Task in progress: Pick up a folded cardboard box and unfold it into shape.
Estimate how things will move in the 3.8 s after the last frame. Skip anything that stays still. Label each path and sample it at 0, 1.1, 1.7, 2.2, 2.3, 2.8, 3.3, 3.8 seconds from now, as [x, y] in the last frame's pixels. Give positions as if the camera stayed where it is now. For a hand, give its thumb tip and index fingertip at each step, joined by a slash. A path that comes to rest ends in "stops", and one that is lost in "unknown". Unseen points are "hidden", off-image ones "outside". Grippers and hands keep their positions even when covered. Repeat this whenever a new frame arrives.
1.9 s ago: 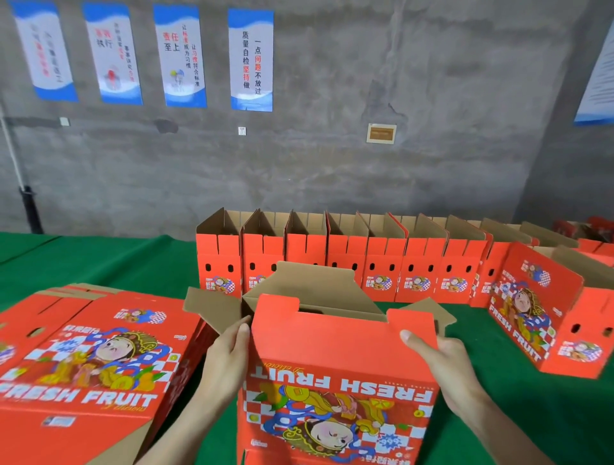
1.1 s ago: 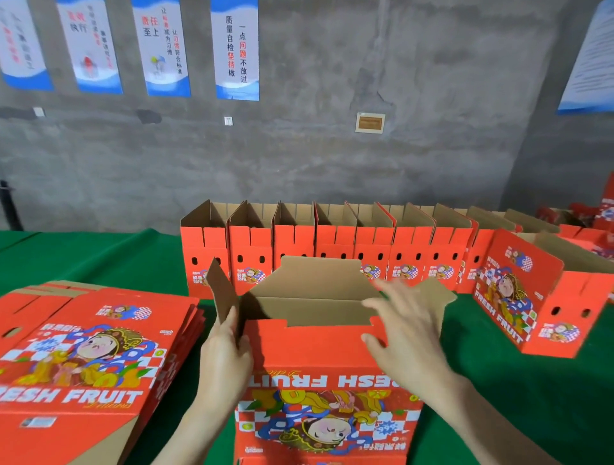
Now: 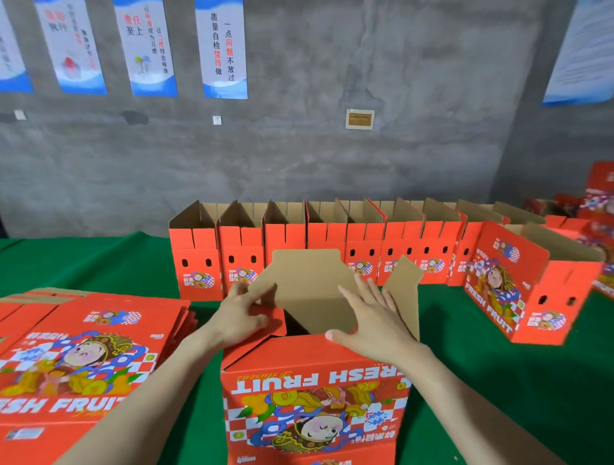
red Fresh Fruit cardboard box: [315, 364] [314, 382] [312, 384] [312, 383] [313, 383] [308, 389] [293, 324] [313, 319]
left hand: [270, 319]/[273, 281] [291, 315]/[276, 295] [286, 330]/[256, 290] [288, 339]/[254, 298] [287, 336]/[256, 297] [268, 311]/[245, 295] [235, 275]/[218, 280] [243, 301]/[232, 310]
right hand: [327, 328]/[338, 278] [366, 324]/[357, 332] [324, 322]/[330, 289] [323, 328]/[332, 289] [323, 328]/[332, 290] [368, 347]/[372, 364] [369, 295]/[364, 321] [367, 305]/[374, 281]

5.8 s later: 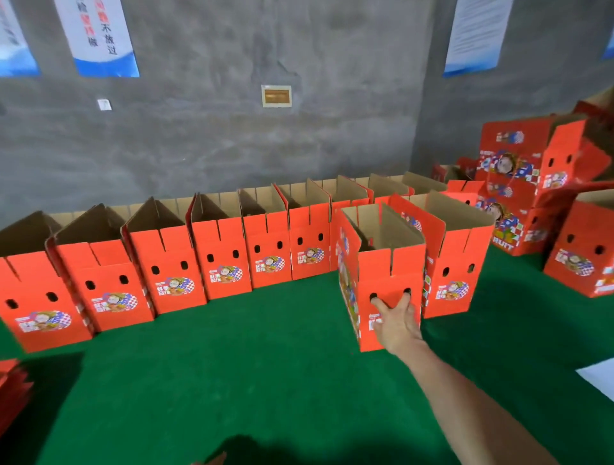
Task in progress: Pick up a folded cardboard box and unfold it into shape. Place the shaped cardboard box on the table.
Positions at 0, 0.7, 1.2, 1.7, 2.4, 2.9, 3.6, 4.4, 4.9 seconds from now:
red Fresh Fruit cardboard box: [381, 276] [399, 254] [355, 291] stops
red Fresh Fruit cardboard box: [10, 379] [10, 379] [10, 379] outside outside [86, 396] [141, 396] [142, 403] [155, 422]
right hand: [379, 322]/[372, 294] [374, 311]/[378, 281] [156, 460]/[149, 453] outside outside [197, 379]/[191, 396] [186, 346]/[171, 321] [165, 348]/[199, 344] [208, 326]/[245, 348]

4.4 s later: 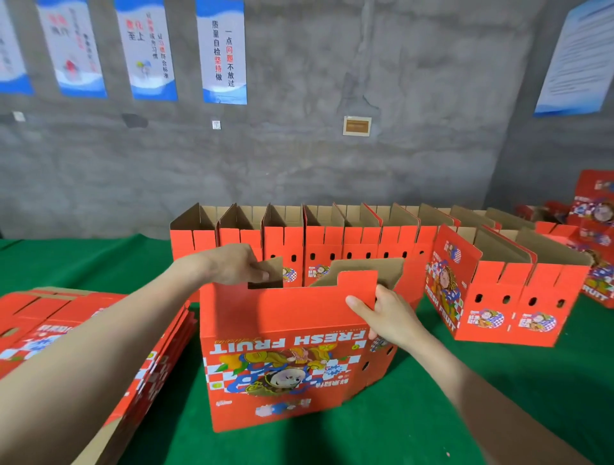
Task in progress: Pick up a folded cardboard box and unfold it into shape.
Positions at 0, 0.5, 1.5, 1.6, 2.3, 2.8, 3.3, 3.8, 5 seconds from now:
red Fresh Fruit cardboard box: [297, 340] [305, 355] [310, 359] [309, 358] [311, 359] [309, 357] [313, 362] [312, 375] [309, 375]
left hand: [267, 274]/[256, 283] [215, 258]/[217, 269] [228, 317]/[235, 271] [229, 316]/[241, 265] [275, 299]/[273, 299] [272, 305]/[280, 263] [266, 305]/[281, 267] [251, 298]/[261, 297] [289, 315]/[274, 285]
right hand: [347, 296]/[358, 301] [373, 288]/[396, 307] [357, 320]/[370, 282] [359, 323]/[363, 292] [371, 325]/[335, 282] [360, 323]/[335, 281] [364, 294]/[367, 267] [364, 309]/[342, 284] [341, 318]/[339, 283]

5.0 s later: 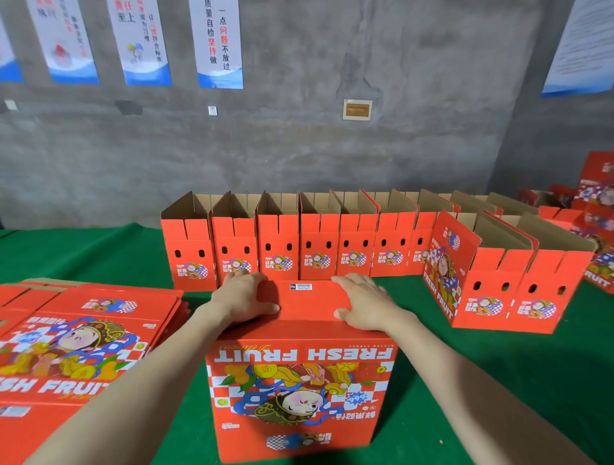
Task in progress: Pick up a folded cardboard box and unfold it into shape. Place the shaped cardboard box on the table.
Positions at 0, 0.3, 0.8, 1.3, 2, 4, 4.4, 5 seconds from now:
red Fresh Fruit cardboard box: [301, 364] [300, 365] [282, 339] [278, 322] [329, 323] hidden hidden [438, 267]
left hand: [278, 305]/[264, 275] [251, 295]/[236, 264] [207, 275]/[195, 312] [190, 282]/[193, 304] [288, 297]/[280, 288] unknown
right hand: [332, 308]/[331, 272] [342, 286]/[343, 267] [349, 312]/[348, 339] [353, 302]/[352, 286] [335, 376]/[322, 345] unknown

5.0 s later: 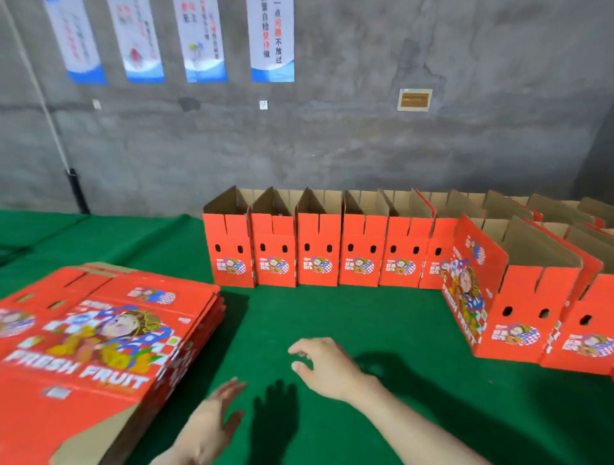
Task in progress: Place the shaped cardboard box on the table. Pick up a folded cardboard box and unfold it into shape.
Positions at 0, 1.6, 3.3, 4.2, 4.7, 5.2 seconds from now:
red Fresh Fruit cardboard box: [86, 350] [258, 319] [325, 363] [328, 395] [317, 409] [319, 394]

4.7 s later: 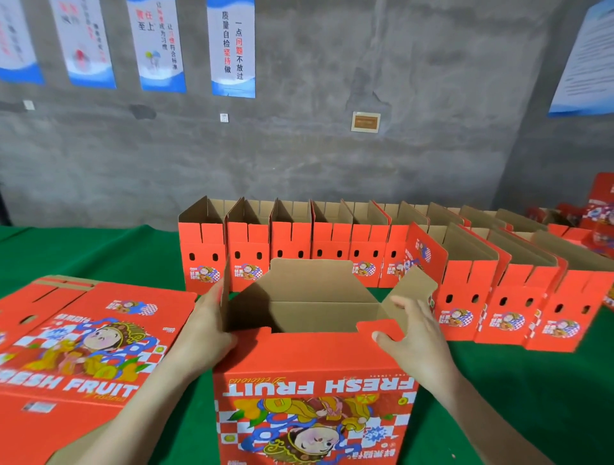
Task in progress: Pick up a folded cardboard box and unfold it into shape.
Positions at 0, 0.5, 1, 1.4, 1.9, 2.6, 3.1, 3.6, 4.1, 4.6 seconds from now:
red Fresh Fruit cardboard box: [315, 376] [314, 366] [315, 362] [315, 360] [315, 361] [315, 378] [315, 381] [314, 384] [311, 386] [305, 370]
left hand: [240, 338]/[244, 290] [250, 339]/[248, 283] [269, 333]/[278, 320] [265, 346]/[273, 271] [270, 341]/[273, 274] [281, 329]/[273, 289] [297, 331]/[277, 298] [297, 335]/[277, 299] [264, 314]/[233, 300] [253, 286]/[232, 309]
right hand: [374, 329]/[389, 296] [390, 336]/[340, 291] [383, 338]/[345, 290] [364, 337]/[340, 289] [377, 304]/[368, 302] [350, 318]/[348, 297] [351, 330]/[338, 296] [348, 333]/[338, 294] [349, 321]/[356, 291] [374, 345]/[369, 365]

